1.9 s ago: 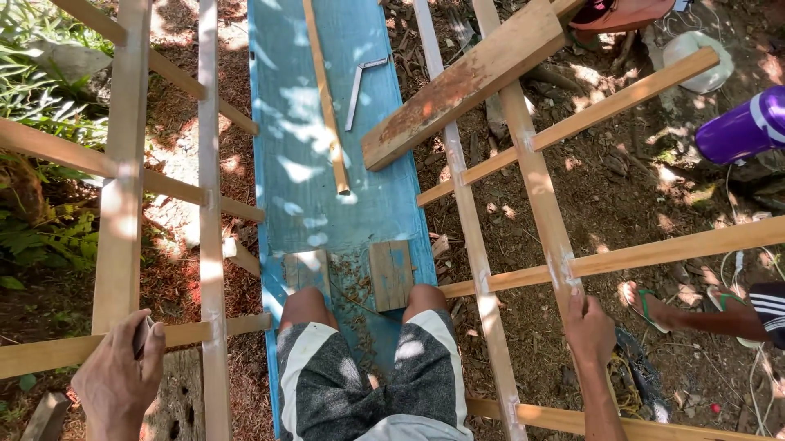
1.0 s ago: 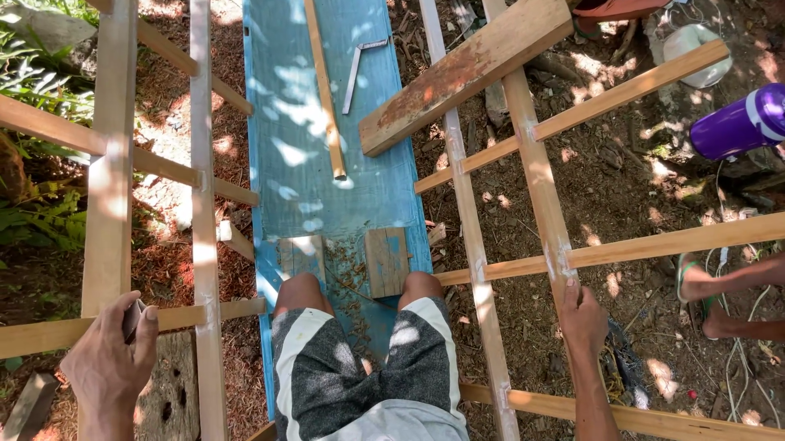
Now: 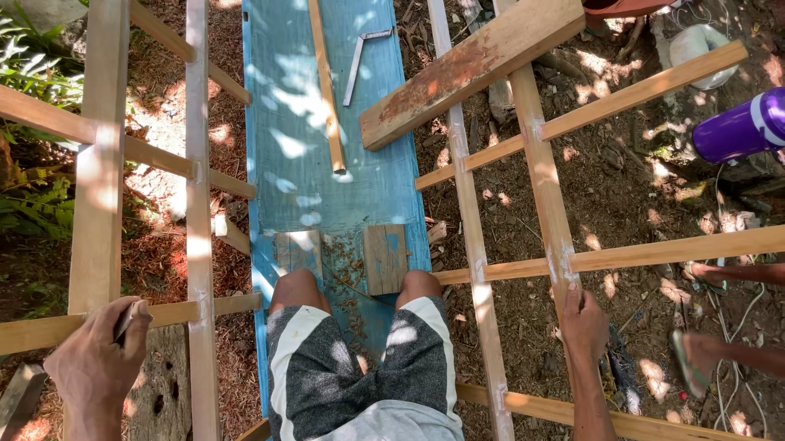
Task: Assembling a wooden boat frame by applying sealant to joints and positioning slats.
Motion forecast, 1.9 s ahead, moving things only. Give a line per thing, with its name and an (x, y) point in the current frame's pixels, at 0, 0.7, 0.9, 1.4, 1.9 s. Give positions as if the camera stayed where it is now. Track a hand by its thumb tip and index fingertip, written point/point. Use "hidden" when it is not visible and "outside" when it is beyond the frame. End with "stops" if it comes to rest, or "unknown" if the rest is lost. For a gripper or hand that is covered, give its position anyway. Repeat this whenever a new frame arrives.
left hand: (147, 309)/(134, 300) (156, 307)/(133, 304) (163, 312)/(131, 302) (160, 311)/(133, 291) (152, 308)/(133, 301)

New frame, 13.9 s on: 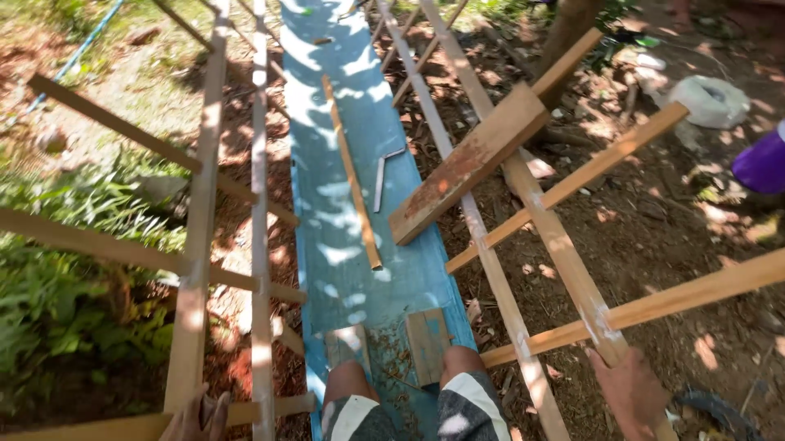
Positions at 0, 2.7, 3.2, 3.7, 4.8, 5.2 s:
small folded sandpaper piece: (207, 410) outside outside hidden outside (35, 418)
left hand: (223, 407)/(225, 385) outside outside outside outside outside

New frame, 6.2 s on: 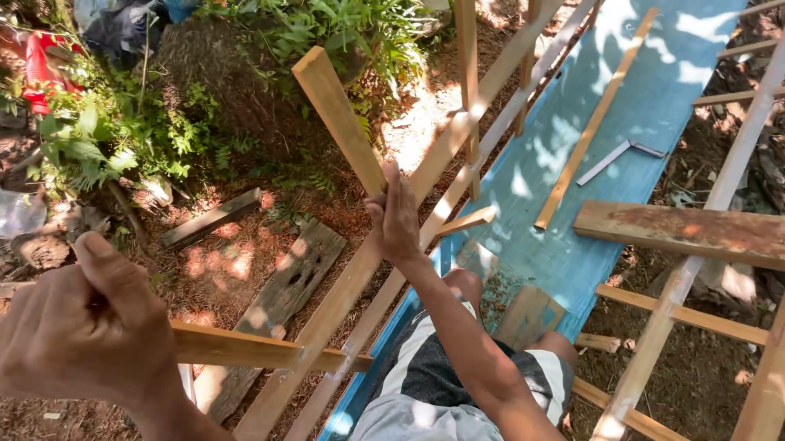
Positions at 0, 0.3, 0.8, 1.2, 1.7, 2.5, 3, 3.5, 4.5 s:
small folded sandpaper piece: (378, 200) (339, 133) (377, 204) (338, 84) (382, 209) (430, 215) (457, 218) (398, 228) (399, 220)
left hand: (76, 231)/(125, 270) (76, 235)/(119, 287) (91, 237)/(129, 290) (86, 233)/(127, 282) (78, 238)/(121, 296) (70, 246)/(129, 267) (61, 256)/(112, 269) (53, 262)/(100, 270) (61, 261)/(112, 269)
right hand: (366, 200)/(392, 162) (329, 140)/(355, 95) (369, 202)/(386, 161) (342, 72)/(330, 45) (378, 191)/(378, 162) (366, 175)/(374, 129) (453, 218)/(446, 213) (399, 219)/(395, 238) (403, 214)/(399, 232)

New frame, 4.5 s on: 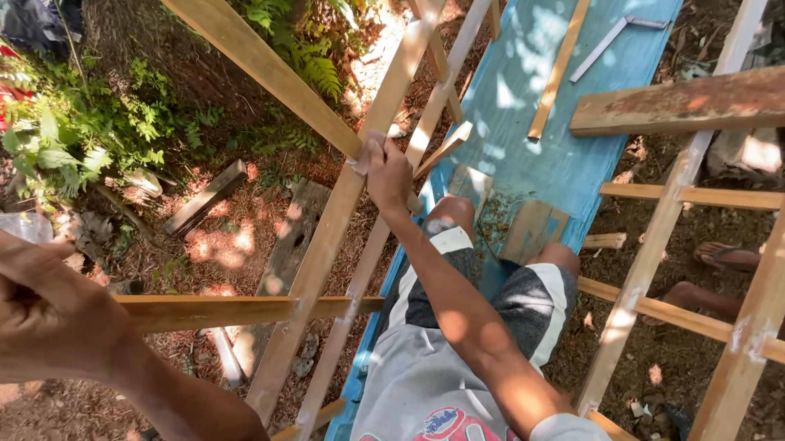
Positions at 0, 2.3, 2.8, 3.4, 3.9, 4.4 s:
small folded sandpaper piece: (369, 151) (377, 169) (369, 162) (384, 149) (360, 172) (368, 181)
right hand: (372, 143)/(372, 164) (379, 164)/(383, 152) (361, 169)/(372, 149) (384, 162)/(388, 142) (371, 186)/(364, 162) (379, 190)/(370, 166)

